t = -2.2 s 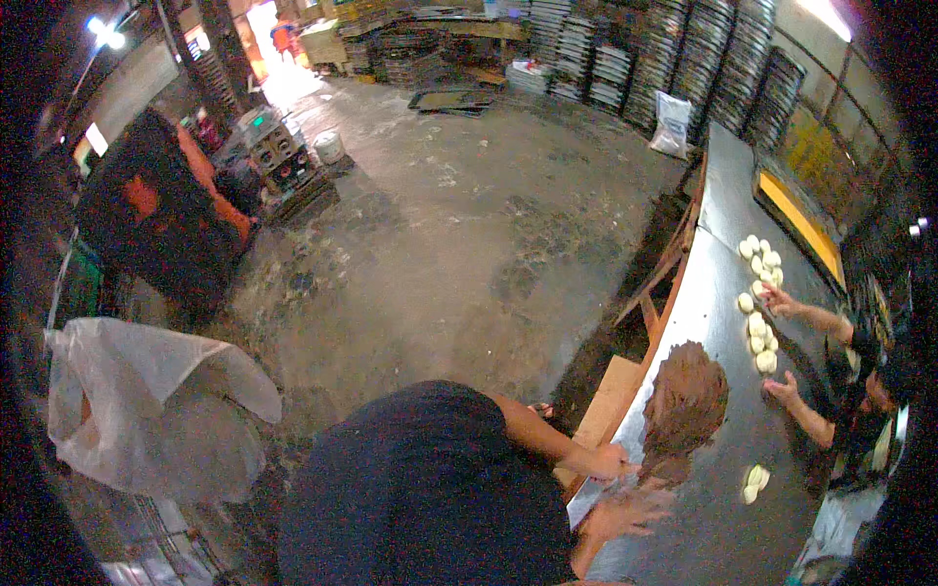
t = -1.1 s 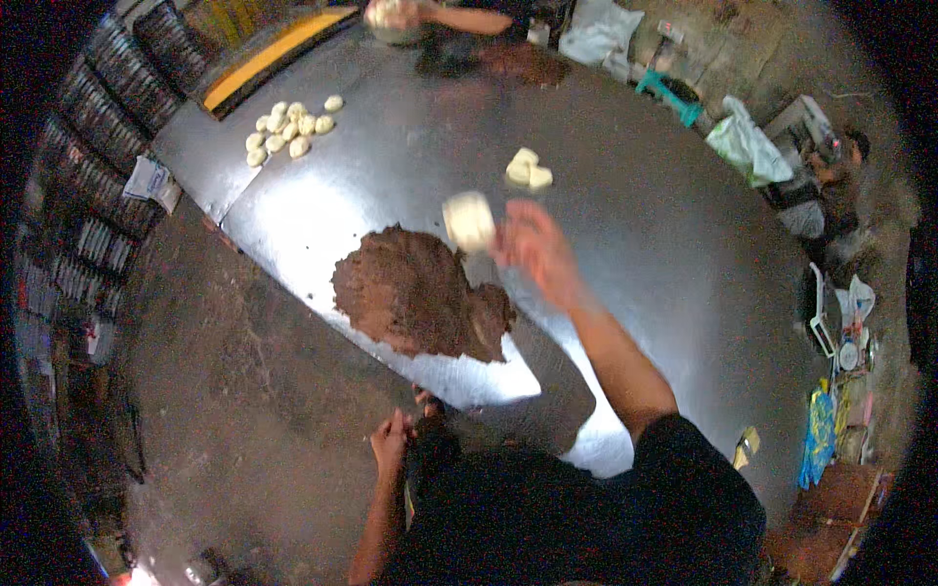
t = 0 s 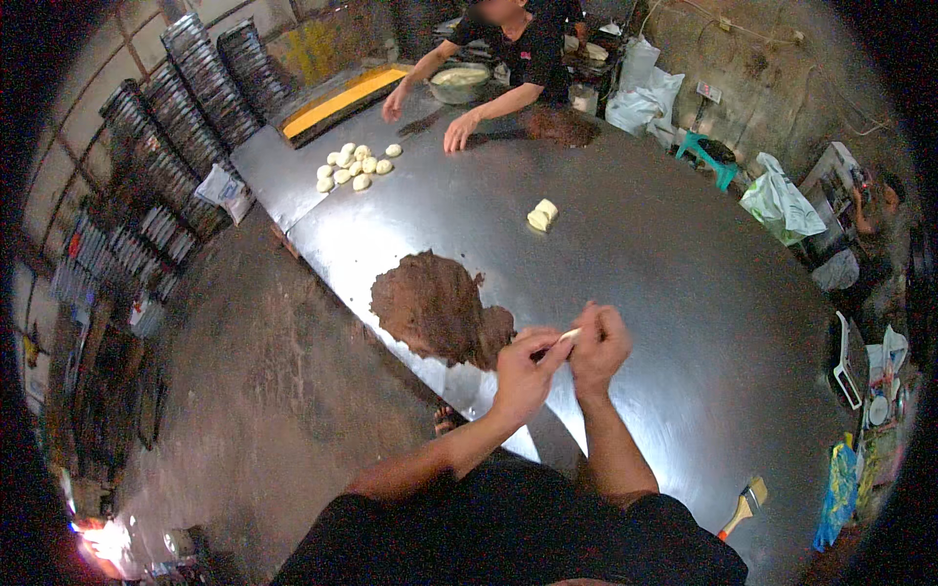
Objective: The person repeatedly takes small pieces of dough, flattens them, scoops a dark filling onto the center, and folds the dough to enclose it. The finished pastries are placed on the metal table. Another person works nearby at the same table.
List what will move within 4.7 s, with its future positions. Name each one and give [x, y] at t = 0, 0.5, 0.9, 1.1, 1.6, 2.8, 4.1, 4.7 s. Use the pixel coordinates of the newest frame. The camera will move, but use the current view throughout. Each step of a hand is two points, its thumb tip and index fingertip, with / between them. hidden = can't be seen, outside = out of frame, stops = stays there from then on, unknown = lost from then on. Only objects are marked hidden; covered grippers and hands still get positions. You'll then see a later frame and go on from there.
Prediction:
small pale dough piece: [569, 337] [513, 408] [467, 335] [483, 357] [512, 376] [547, 339] [586, 331] [541, 406]
left hand: [563, 340]/[562, 337] [474, 356]/[504, 385] [405, 401]/[433, 411] [410, 402]/[434, 412] [492, 347]/[523, 359] [536, 337]/[536, 317] [568, 345]/[578, 356] [545, 409]/[537, 412]
right hand: [588, 302]/[584, 318] [530, 371]/[515, 383] [477, 350]/[466, 345] [490, 368]/[486, 368] [522, 362]/[513, 359] [555, 374]/[567, 354] [577, 373]/[577, 359] [566, 415]/[559, 407]

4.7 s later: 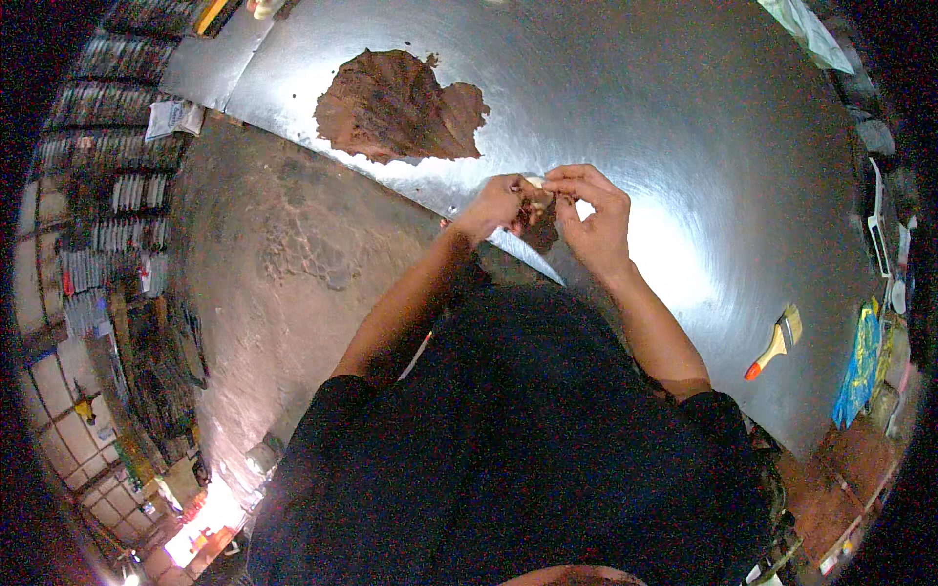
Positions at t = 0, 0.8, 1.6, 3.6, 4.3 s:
small pale dough piece: [533, 190] [523, 206] outside stops
small pale dough piece: outside outside hidden [573, 116] [459, 131]
left hand: [541, 194]/[533, 200] [405, 213]/[427, 224] [346, 276]/[361, 283] [563, 148]/[553, 127] [361, 194]/[401, 196]
right hand: [561, 198]/[550, 187] [496, 149]/[496, 131] outside [590, 90]/[576, 110] [431, 126]/[431, 118]

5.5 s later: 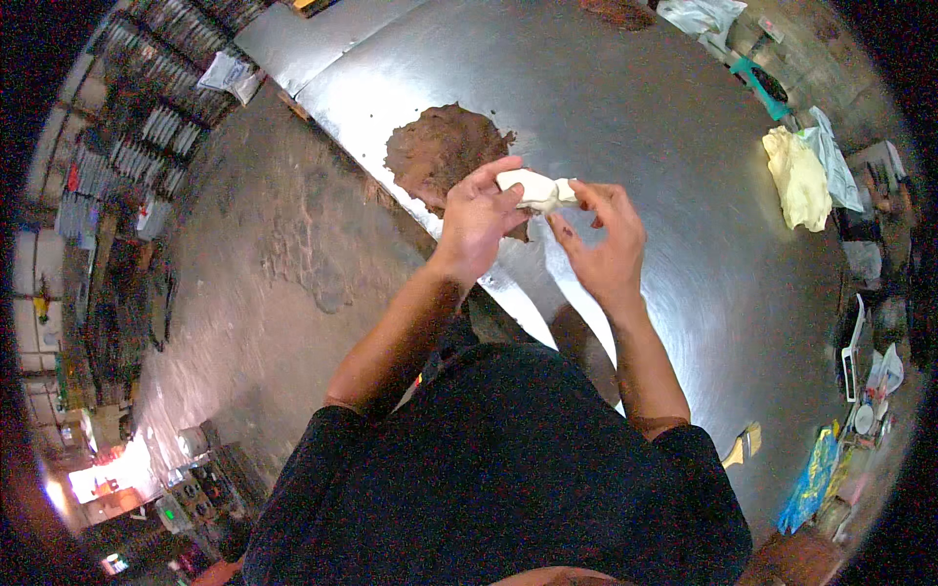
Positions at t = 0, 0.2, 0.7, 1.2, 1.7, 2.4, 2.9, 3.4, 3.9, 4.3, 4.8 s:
small pale dough piece: [533, 189] [563, 194] [578, 168] [624, 188] [616, 199] [549, 286] [568, 298] outside outside stops
small pale dough piece: [565, 183] [565, 183] [565, 183] [565, 183] [565, 183] [565, 183] [565, 183] [565, 183] [568, 193] [684, 228] [536, 269]
left hand: [524, 187]/[526, 171] [562, 186]/[565, 172] [603, 169]/[610, 162] [626, 191]/[628, 191] [623, 214]/[629, 205] [565, 270]/[546, 279] [417, 267]/[440, 288] [414, 253]/[428, 270] [524, 214]/[527, 209] [675, 230]/[665, 219] [497, 190]/[525, 234]
right hand: [558, 221]/[571, 205] [577, 218]/[585, 204] [614, 224]/[623, 210] [632, 222]/[653, 216] [628, 262]/[630, 250] [675, 232]/[693, 186] [574, 279]/[573, 261] [519, 126]/[523, 108] [575, 182]/[575, 184] [713, 200]/[687, 213] [571, 226]/[545, 233]

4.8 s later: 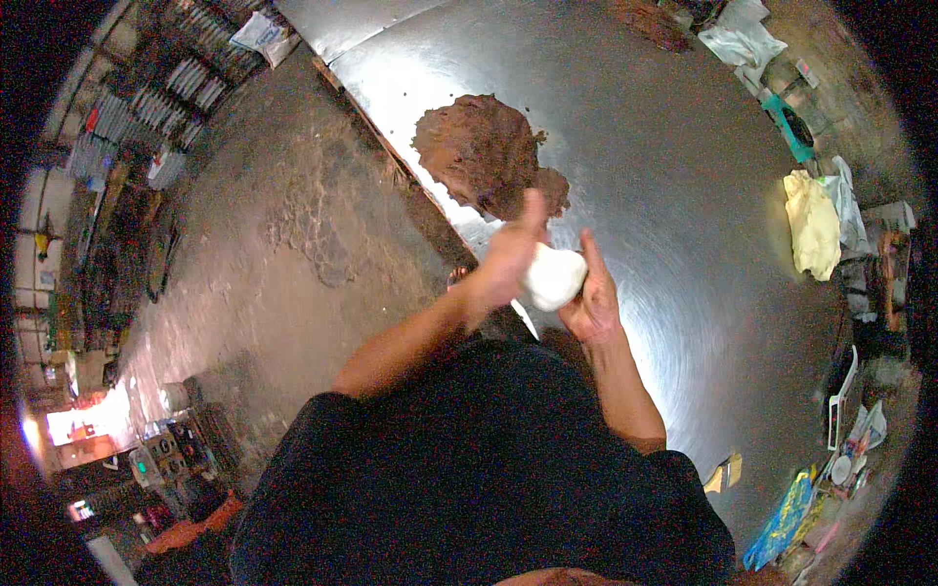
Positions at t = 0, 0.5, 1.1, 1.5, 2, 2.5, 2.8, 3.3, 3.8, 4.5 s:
small pale dough piece: [554, 277] [511, 115] [529, 189] [538, 215] [531, 194] [612, 202] [659, 206] [703, 233] [692, 224] [581, 269]
left hand: [528, 193]/[547, 240] [391, 264]/[418, 275] [459, 175]/[479, 186] [519, 179]/[548, 194] [525, 191]/[532, 173] [598, 195]/[607, 180] [654, 200]/[657, 186] [674, 217]/[670, 220] [676, 208]/[681, 222] [577, 276]/[580, 267]
right hand: [594, 239]/[567, 243] [524, 124]/[516, 115] [550, 168]/[530, 168] [548, 195]/[542, 191] [562, 228]/[573, 211] [612, 243]/[638, 223] [652, 250]/[679, 248] [680, 247]/[700, 241] [663, 253]/[686, 254] [639, 321]/[638, 307]

